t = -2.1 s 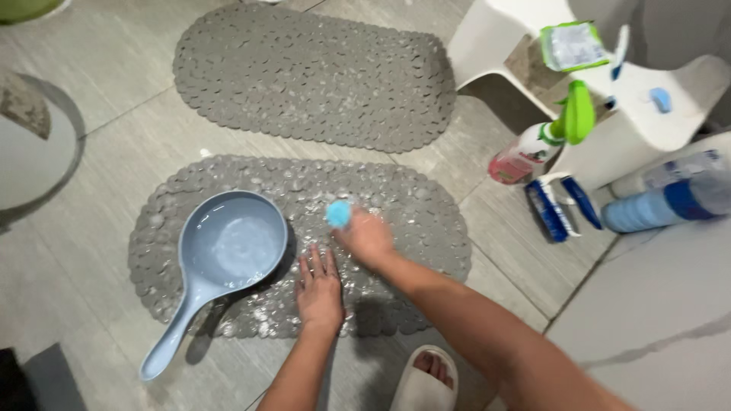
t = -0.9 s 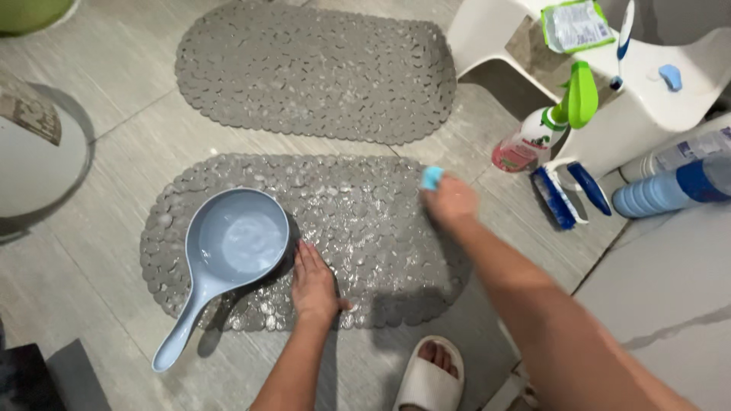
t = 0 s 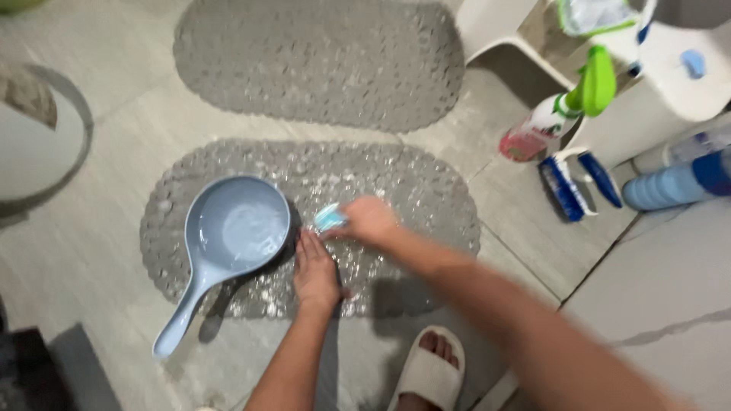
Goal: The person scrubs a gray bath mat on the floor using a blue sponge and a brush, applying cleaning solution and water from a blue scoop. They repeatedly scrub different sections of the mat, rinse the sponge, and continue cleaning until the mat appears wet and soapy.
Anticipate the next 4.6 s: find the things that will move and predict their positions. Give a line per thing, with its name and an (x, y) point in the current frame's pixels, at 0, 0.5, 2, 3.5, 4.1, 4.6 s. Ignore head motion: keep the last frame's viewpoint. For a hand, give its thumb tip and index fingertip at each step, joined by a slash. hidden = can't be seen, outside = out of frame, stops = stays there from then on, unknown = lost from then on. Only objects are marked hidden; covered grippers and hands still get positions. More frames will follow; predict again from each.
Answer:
light blue scrub brush: (335, 218) (356, 196) (398, 192) (428, 179) (395, 213) (371, 232)
left hand: (351, 297)/(306, 231) (345, 298)/(302, 237) (344, 291)/(306, 229) (302, 292)/(311, 234) (297, 279)/(312, 231) (302, 271)/(309, 232)
right hand: (330, 240)/(344, 223) (333, 217)/(352, 204) (371, 213)/(384, 203) (400, 206)/(421, 196) (385, 236)/(388, 234) (356, 259)/(357, 248)

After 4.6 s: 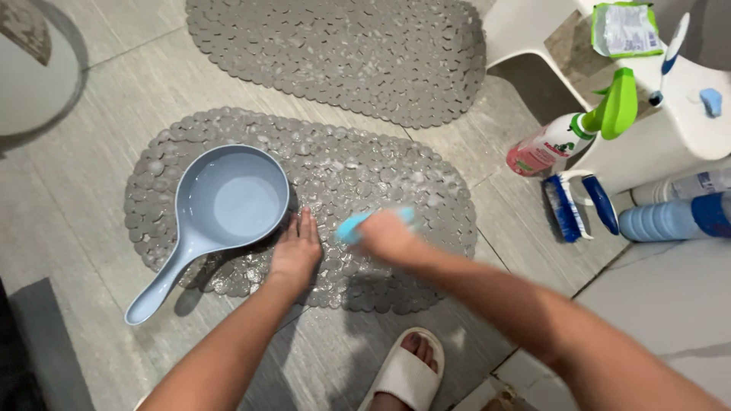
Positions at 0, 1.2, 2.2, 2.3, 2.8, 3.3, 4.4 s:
light blue scrub brush: (372, 224) (364, 219) (376, 220) (387, 224) (410, 225) (372, 224) (448, 248)
right hand: (354, 249)/(357, 238) (351, 239)/(378, 234) (366, 238)/(394, 237) (377, 240)/(406, 239) (440, 240)/(432, 227) (388, 239)/(385, 209) (446, 267)/(428, 227)

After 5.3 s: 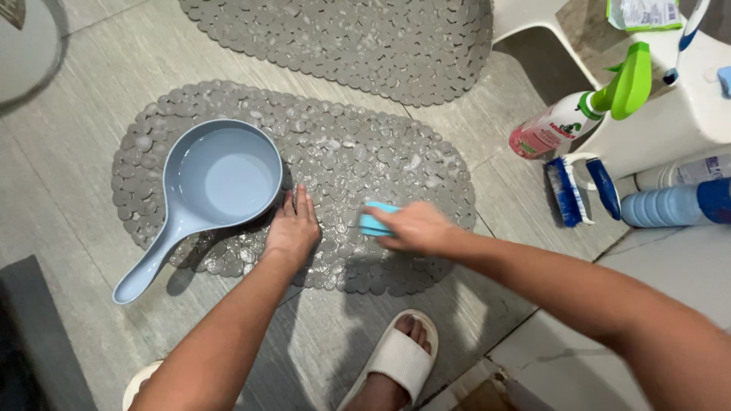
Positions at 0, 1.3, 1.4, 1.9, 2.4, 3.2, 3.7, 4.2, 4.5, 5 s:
light blue scrub brush: (382, 220) (430, 169) (368, 199) (398, 167) (452, 180) (439, 199) (377, 145) (448, 199) (433, 159) (460, 191)
left hand: (297, 229)/(307, 195) (303, 223)/(308, 192) (302, 224)/(309, 192) (305, 222)/(308, 193) (300, 229)/(310, 190) (364, 227)/(367, 204) (366, 153)/(371, 129) (462, 209)/(475, 198) (442, 176)/(455, 168) (472, 206)/(486, 191)
right hand: (384, 243)/(369, 212) (425, 184)/(432, 170) (369, 221)/(376, 196) (397, 184)/(406, 176) (435, 169)/(465, 150) (432, 176)/(446, 156) (400, 164)/(401, 141) (419, 226)/(439, 218) (514, 236)/(492, 241) (494, 227)/(478, 234)

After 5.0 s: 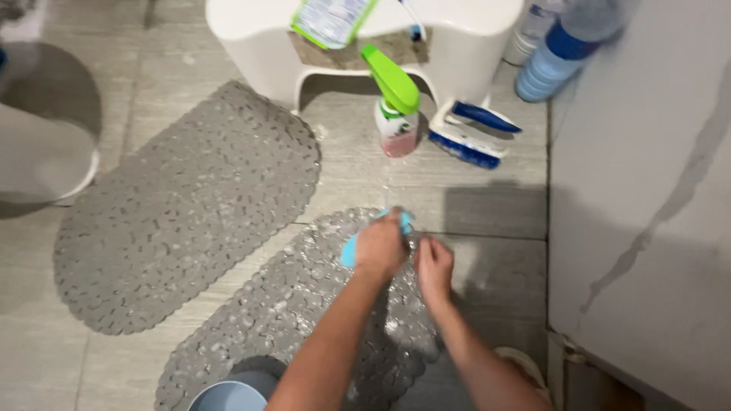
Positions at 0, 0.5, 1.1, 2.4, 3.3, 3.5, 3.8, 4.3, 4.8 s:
light blue scrub brush: (375, 237) (371, 255) (339, 225) (223, 290) (302, 236) (253, 278) (306, 242) (320, 218) (295, 223)
white and navy scrub brush: (473, 135) (442, 141) (405, 236) (384, 234) (383, 240) (382, 241) (380, 240) (377, 237) (379, 234)
left hand: (395, 237)/(392, 215) (391, 250)/(382, 230) (358, 221)/(348, 207) (240, 289)/(218, 278) (312, 246)/(299, 224) (265, 280)/(249, 264) (316, 251)/(299, 235) (343, 220)/(323, 202) (307, 232)/(284, 225)
right hand: (426, 233)/(422, 250) (461, 122)/(470, 123) (402, 240)/(419, 243) (370, 247)/(392, 237) (368, 255)/(394, 253) (368, 256)/(392, 253) (364, 256)/(391, 254) (362, 254)/(386, 250) (366, 250)/(388, 246)

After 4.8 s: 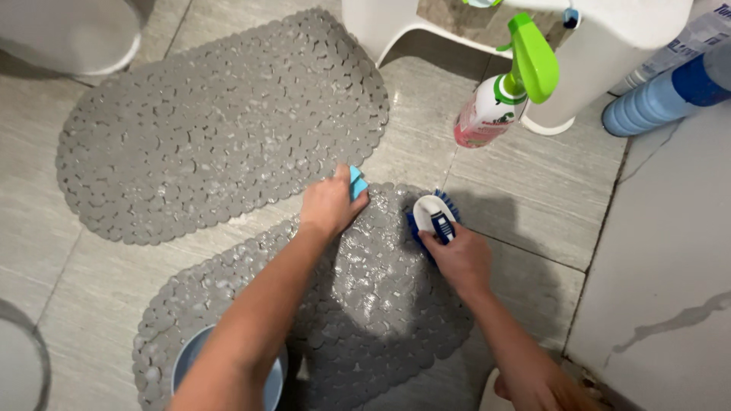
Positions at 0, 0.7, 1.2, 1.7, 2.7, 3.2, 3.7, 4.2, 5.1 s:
light blue scrub brush: (353, 185) (349, 269) (394, 205) (392, 214) (337, 211) (338, 215) (347, 225) (319, 230) (147, 300)
white and navy scrub brush: (434, 221) (442, 220) (451, 232) (456, 230) (453, 228) (448, 227) (449, 230) (444, 227) (392, 215)
left hand: (362, 198)/(341, 183) (374, 283)/(367, 255) (402, 214)/(393, 183) (398, 226)/(391, 201) (345, 220)/(327, 194) (344, 231)/(332, 207) (369, 231)/(354, 216) (329, 245)/(318, 223) (149, 299)/(128, 298)
right hand: (420, 234)/(441, 236) (427, 232)/(451, 240) (440, 238)/(457, 251) (443, 231)/(462, 248) (432, 237)/(454, 252) (423, 239)/(447, 249) (423, 243)/(446, 252) (422, 243)/(448, 246) (371, 243)/(389, 220)

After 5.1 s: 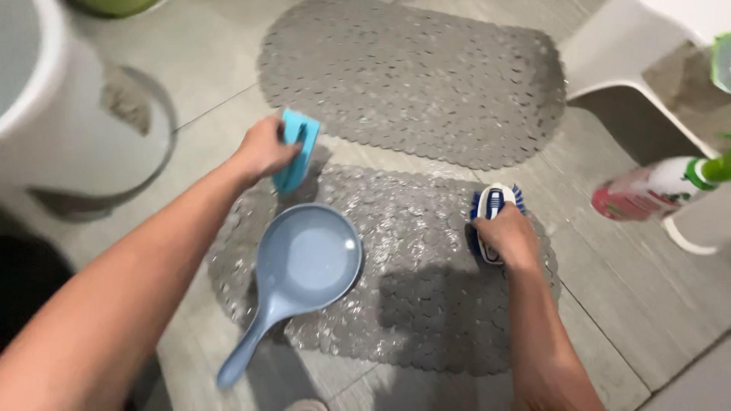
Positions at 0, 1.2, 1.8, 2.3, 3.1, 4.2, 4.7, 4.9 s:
light blue scrub brush: (295, 150) (247, 268) (404, 282) (416, 269) (415, 260) (413, 261) (413, 269) (408, 191)
white and navy scrub brush: (496, 219) (487, 206) stops
blue water scoop: (305, 263) (325, 267) (504, 305) stops
left hand: (298, 149)/(284, 140) (252, 254)/(231, 240) (421, 280)/(396, 261) (424, 281)/(408, 266) (436, 274)/(418, 266) (425, 275)/(406, 271) (426, 285)/(405, 279) (420, 203)/(401, 203)
right hand: (477, 222)/(502, 216) (365, 299)/(359, 313) (552, 294)/(549, 300) (553, 295)/(555, 300) (449, 288)/(440, 306) (501, 270)/(496, 241) (501, 270)/(495, 241) (501, 277)/(496, 247)

